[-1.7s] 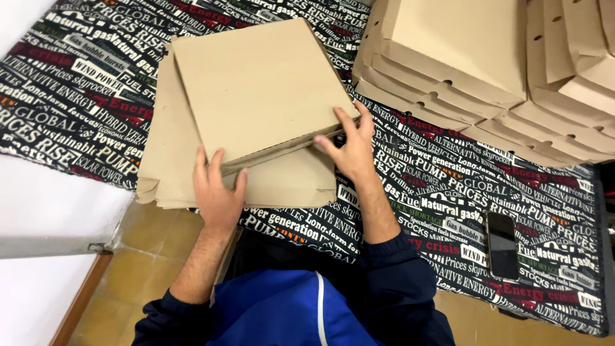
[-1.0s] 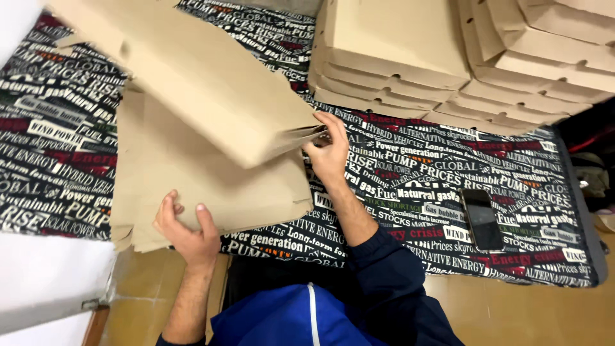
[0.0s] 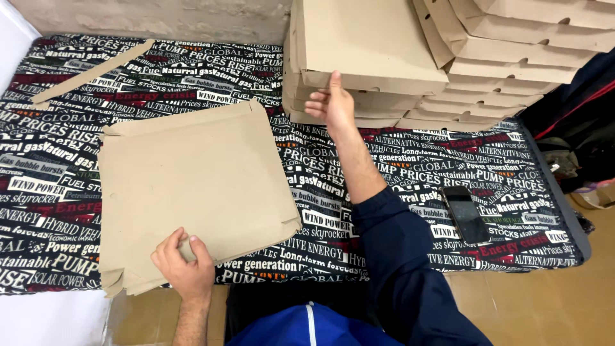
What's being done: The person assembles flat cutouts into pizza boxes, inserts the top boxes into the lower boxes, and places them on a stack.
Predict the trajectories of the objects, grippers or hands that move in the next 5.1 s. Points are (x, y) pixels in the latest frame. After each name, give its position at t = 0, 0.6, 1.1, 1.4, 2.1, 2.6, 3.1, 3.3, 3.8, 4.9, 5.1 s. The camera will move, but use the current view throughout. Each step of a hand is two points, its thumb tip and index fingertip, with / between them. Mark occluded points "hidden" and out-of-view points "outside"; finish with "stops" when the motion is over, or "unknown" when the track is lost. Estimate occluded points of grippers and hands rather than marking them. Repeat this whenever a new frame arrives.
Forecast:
folded cardboard pizza box: (367, 38) (362, 34) (364, 56) stops
notched cardboard box cutout: (195, 187) (195, 187) (195, 187) (195, 187) (195, 187) (192, 193) (187, 185) (190, 165) (239, 126) (245, 128) (249, 125)
cardboard box cutout with dark speck: hidden hidden hidden hidden hidden hidden (179, 222) (179, 222) (179, 222) (178, 206) (180, 203)
left hand: (190, 238)/(181, 230) (191, 237)/(189, 231) (192, 236)/(191, 231) (245, 248)/(228, 228) (249, 254)/(239, 234) (244, 248)/(237, 228) (246, 247)/(242, 240) (235, 251)/(222, 232) (229, 249)/(220, 236) (224, 246)/(216, 237) (213, 237)/(210, 235)
right hand: (338, 74)/(319, 86) (396, 83)/(379, 91) (393, 100)/(394, 96) (318, 143)/(315, 140) (268, 242)/(267, 229) (264, 233)/(264, 226) (277, 199)/(278, 199) (296, 179)/(295, 180) (313, 163)/(310, 163) (315, 161)/(313, 162) (318, 160)/(315, 161)

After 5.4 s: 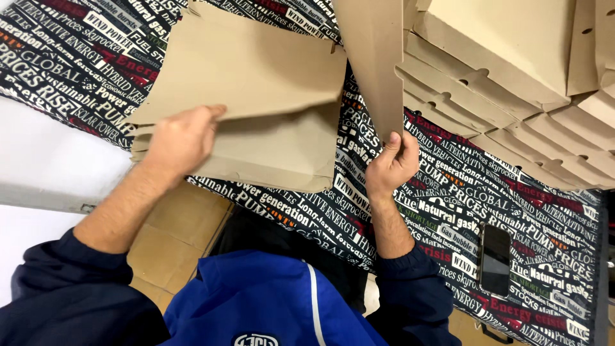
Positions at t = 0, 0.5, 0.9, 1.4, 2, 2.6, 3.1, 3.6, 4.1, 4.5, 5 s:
notched cardboard box cutout: (373, 53) (348, 52) (253, 90) (266, 163) (272, 164) (242, 162) (258, 166) (237, 166) (213, 156) (171, 90) (175, 89)
cardboard box cutout with dark speck: (245, 72) (89, 35) (24, 21) (243, 87) (232, 93) (235, 92) (249, 89) (233, 94) (228, 85) (217, 55) (233, 56)
left hand: (218, 121)/(218, 116) (12, 53)/(17, 44) (33, 52)/(28, 40) (244, 152)/(253, 148) (253, 159)/(252, 156) (190, 146)/(175, 145) (215, 146)/(213, 139) (163, 125)/(177, 131) (179, 124)/(181, 120) (209, 155)/(212, 144) (213, 153)/(213, 151)
right hand: (398, 133)/(393, 131) (374, 139)/(370, 134) (302, 170)/(302, 162) (299, 169)/(307, 168) (305, 164)/(313, 157) (307, 167)/(310, 157) (305, 168)/(309, 165) (318, 157)/(310, 148) (289, 162)/(294, 157) (267, 133)/(268, 126) (278, 134)/(278, 120)

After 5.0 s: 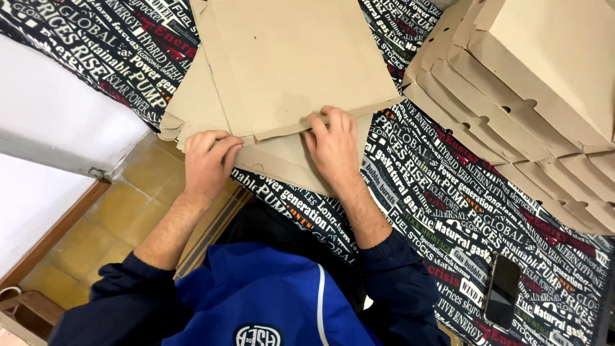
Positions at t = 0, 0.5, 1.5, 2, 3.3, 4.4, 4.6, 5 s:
notched cardboard box cutout: (211, 72) (208, 72) (212, 73) (224, 74) (275, 150) (278, 145) (277, 153) (278, 154)
cardboard box cutout with dark speck: (296, 56) (298, 59) (299, 57) (303, 54) (300, 75) (313, 71) stops
left hand: (238, 143)/(239, 141) (240, 144)/(239, 142) (245, 140)/(245, 141) (255, 136)/(258, 134) (257, 130)/(258, 121) (244, 152)/(242, 134) (232, 154)/(233, 149) (242, 147)/(242, 146)
right hand: (306, 133)/(310, 119) (303, 121)/(302, 119) (298, 126)/(303, 125) (298, 126)/(302, 126) (320, 142)/(308, 116) (308, 134)/(309, 135) (311, 132)/(309, 136) (301, 137)/(302, 137)

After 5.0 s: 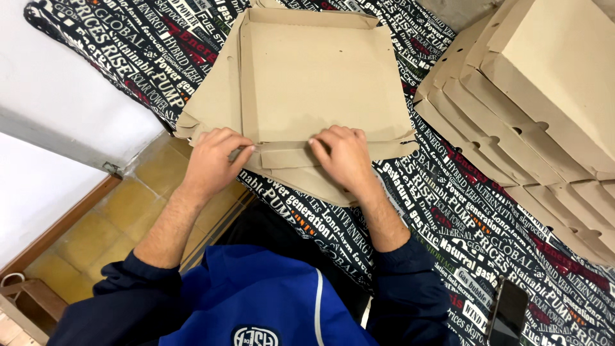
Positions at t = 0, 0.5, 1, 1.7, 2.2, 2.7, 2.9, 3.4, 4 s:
notched cardboard box cutout: (286, 158) (278, 163) (283, 160) (316, 141) (302, 134) (307, 137) (307, 134) (289, 135) (304, 144)
cardboard box cutout with dark speck: (325, 82) (323, 84) (328, 84) (329, 76) (316, 66) (316, 66) (311, 63) (301, 63) (325, 68)
left hand: (251, 149)/(252, 147) (259, 154)/(257, 151) (272, 151)/(272, 149) (271, 139)/(265, 137) (274, 132)/(275, 116) (299, 145)/(301, 128) (295, 142)/(295, 123) (274, 127)/(270, 120) (283, 141)/(277, 119)
right hand: (309, 143)/(310, 143) (286, 150)/(289, 151) (297, 153)/(294, 148) (390, 153)/(396, 124) (390, 139)/(384, 117) (389, 132)/(379, 123) (380, 132)/(376, 129) (368, 133)/(362, 119) (324, 136)/(332, 129)

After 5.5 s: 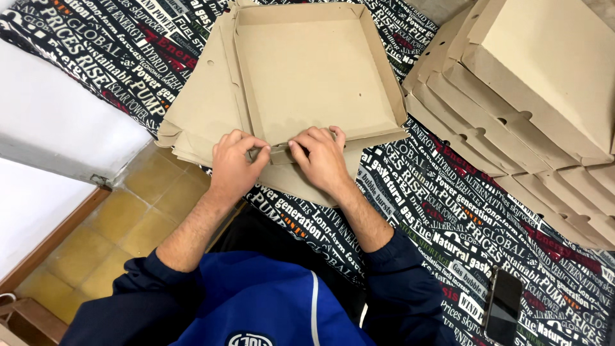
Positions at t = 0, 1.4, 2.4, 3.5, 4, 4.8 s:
notched cardboard box cutout: (240, 86) (238, 81) (240, 84) (251, 81) (246, 74) (283, 76)
cardboard box cutout with dark speck: (315, 75) (316, 73) (318, 73) (322, 72) (319, 67) (360, 26)
left hand: (267, 149)/(266, 149) (273, 146)/(274, 141) (258, 154)/(258, 153) (272, 147)/(267, 144) (263, 151)/(266, 138) (273, 151)/(266, 131)
right hand: (291, 143)/(291, 147) (298, 153)/(300, 146) (296, 146)/(301, 144) (295, 147)/(298, 146) (289, 142)/(285, 132) (421, 35)/(428, 27)

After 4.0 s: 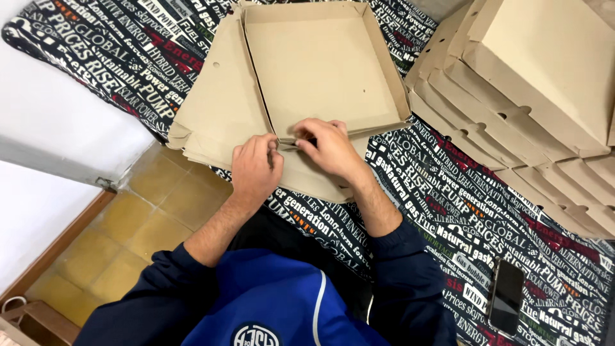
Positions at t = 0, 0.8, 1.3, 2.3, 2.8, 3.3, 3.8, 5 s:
notched cardboard box cutout: (255, 77) (291, 79) (257, 73) (255, 72) (262, 73) (330, 151) (430, 19) (567, 79)
cardboard box cutout with dark speck: (325, 69) (367, 30) (345, 54) (324, 68) (332, 75) (337, 97) (434, 6) (613, 35)
left hand: (272, 151)/(275, 139) (281, 152)/(274, 132) (284, 153)/(278, 132) (282, 152)/(276, 131) (286, 150)/(282, 121) (253, 147)/(251, 124) (358, 68)/(344, 52) (535, 57)/(503, 25)
right hand: (297, 142)/(293, 133) (426, 39)/(433, 31) (440, 97)/(454, 87) (403, 118)/(405, 97) (413, 110)/(412, 110) (447, 162)/(447, 140) (451, 154)/(437, 150) (445, 151)/(431, 155)

